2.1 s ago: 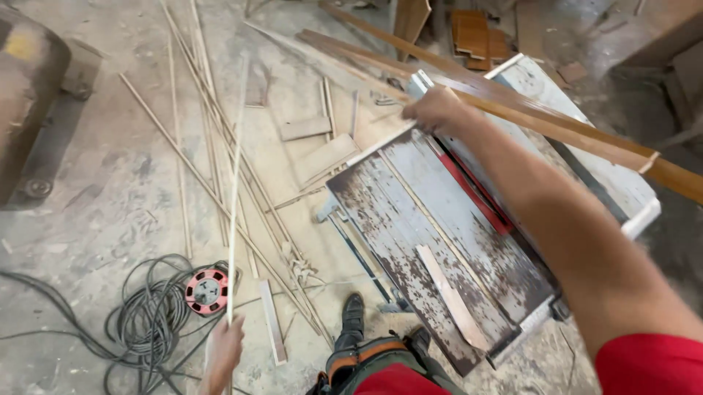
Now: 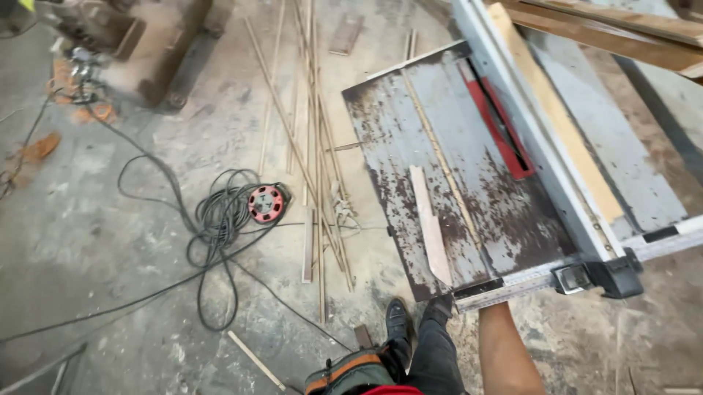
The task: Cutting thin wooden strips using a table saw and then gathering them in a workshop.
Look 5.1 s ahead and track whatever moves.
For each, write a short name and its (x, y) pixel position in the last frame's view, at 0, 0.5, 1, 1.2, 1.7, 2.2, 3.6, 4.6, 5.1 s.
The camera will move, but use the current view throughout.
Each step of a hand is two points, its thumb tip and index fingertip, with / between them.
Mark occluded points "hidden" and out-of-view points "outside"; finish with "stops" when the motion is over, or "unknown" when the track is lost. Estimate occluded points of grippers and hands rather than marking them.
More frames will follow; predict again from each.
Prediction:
bundle of long brown wooden boards: (610, 33) (610, 33) (610, 33) (610, 33) (610, 33) outside (641, 142) (696, 192) outside

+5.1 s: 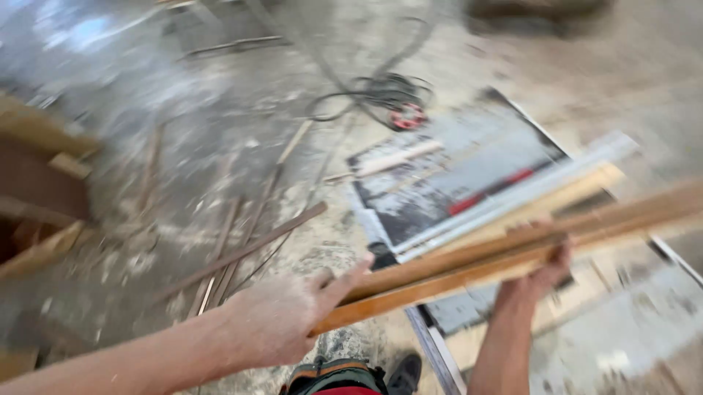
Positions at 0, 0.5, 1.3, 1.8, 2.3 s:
bundle of long brown wooden boards: (505, 258) (449, 268) (309, 237) (329, 81) (313, 58)
left hand: (302, 331)/(352, 248) (219, 390)/(238, 332) (132, 328)/(151, 293) unknown
right hand: (566, 239)/(546, 224) (481, 250)/(465, 232) (267, 200)/(270, 191) (249, 81)/(258, 72) (272, 14)/(271, 6)

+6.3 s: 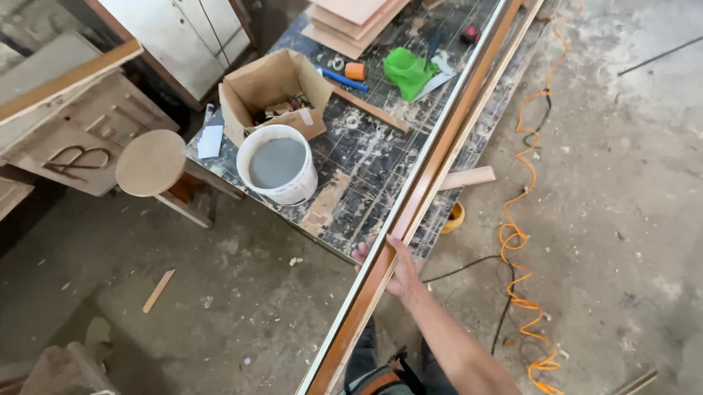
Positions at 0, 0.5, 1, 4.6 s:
bundle of long brown wooden boards: (423, 187) (256, 264) (272, 318) hidden
right hand: (387, 236)/(373, 242) (258, 290)/(252, 305) (332, 370)/(337, 371) unknown

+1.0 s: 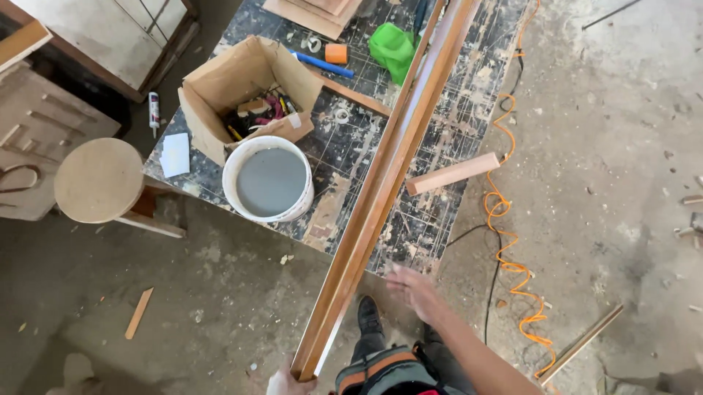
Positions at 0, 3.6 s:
left hand: (312, 380)/(297, 353) outside

